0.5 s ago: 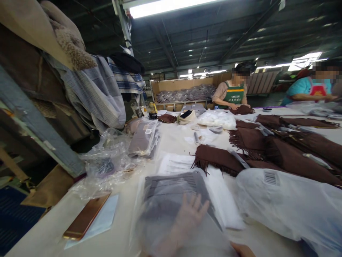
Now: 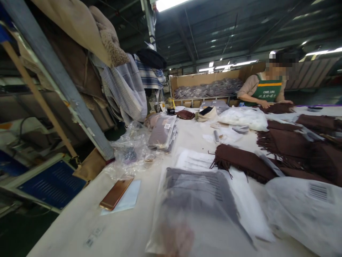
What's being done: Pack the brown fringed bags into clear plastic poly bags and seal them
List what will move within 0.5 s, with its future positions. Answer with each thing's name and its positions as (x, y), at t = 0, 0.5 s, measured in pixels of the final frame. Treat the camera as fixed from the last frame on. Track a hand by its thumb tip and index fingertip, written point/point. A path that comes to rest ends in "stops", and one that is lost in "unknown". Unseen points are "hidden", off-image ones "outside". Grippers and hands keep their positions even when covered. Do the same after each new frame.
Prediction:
brown fringed bag: (199, 211) (196, 201)
clear poly bag with printed text: (199, 214) (196, 207)
left hand: (186, 246)/(194, 236) (148, 226)/(151, 206)

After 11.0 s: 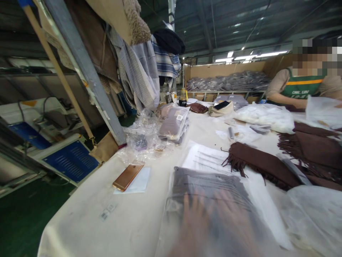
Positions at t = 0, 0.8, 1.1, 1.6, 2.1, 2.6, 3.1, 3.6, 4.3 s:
brown fringed bag: (209, 198) (210, 202) (209, 199) (211, 201) (211, 201) (215, 207) (216, 219) (208, 235) (212, 237)
clear poly bag with printed text: (211, 213) (210, 231) (208, 226) (211, 227) (215, 231) (213, 229) (214, 244) (208, 238) (210, 239)
left hand: (213, 220)/(212, 205) (173, 243)/(177, 234) unknown

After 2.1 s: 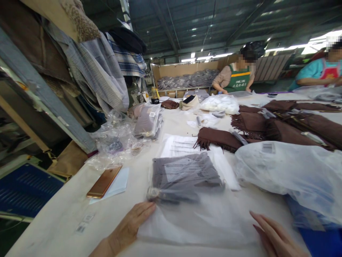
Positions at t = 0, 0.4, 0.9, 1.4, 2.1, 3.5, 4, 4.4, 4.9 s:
brown fringed bag: (185, 176) (188, 179) (189, 187) (187, 203) (188, 202) hidden hidden (184, 202) (185, 201)
clear poly bag with printed text: (190, 196) (188, 196) (189, 206) (187, 206) (187, 204) hidden hidden (184, 204) (185, 203)
piece of clear tape: hidden hidden hidden hidden hidden outside outside (293, 241) (211, 190)
left hand: (147, 223)/(156, 207) (147, 217)/(147, 217) (150, 232)/(154, 227) (143, 211)/(144, 210) (177, 210)/(182, 193) unknown
right hand: (254, 228)/(248, 209) (237, 212)/(222, 204) (238, 232)/(225, 224) (236, 217)/(226, 211) (229, 215)/(227, 218) outside outside unknown

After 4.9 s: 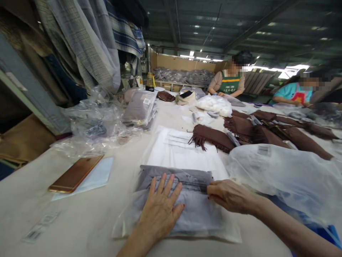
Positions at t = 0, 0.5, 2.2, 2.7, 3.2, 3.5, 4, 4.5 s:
brown fringed bag: (179, 200) (177, 198) hidden hidden (176, 201) (170, 204) (172, 203) (175, 205)
clear poly bag with printed text: (179, 202) (177, 201) hidden hidden (176, 203) (170, 205) (172, 205) (175, 207)
piece of clear tape: hidden hidden outside outside (204, 219) (142, 189) (151, 185) hidden
right hand: (210, 198)/(215, 205) (209, 188)/(215, 185) outside outside unknown

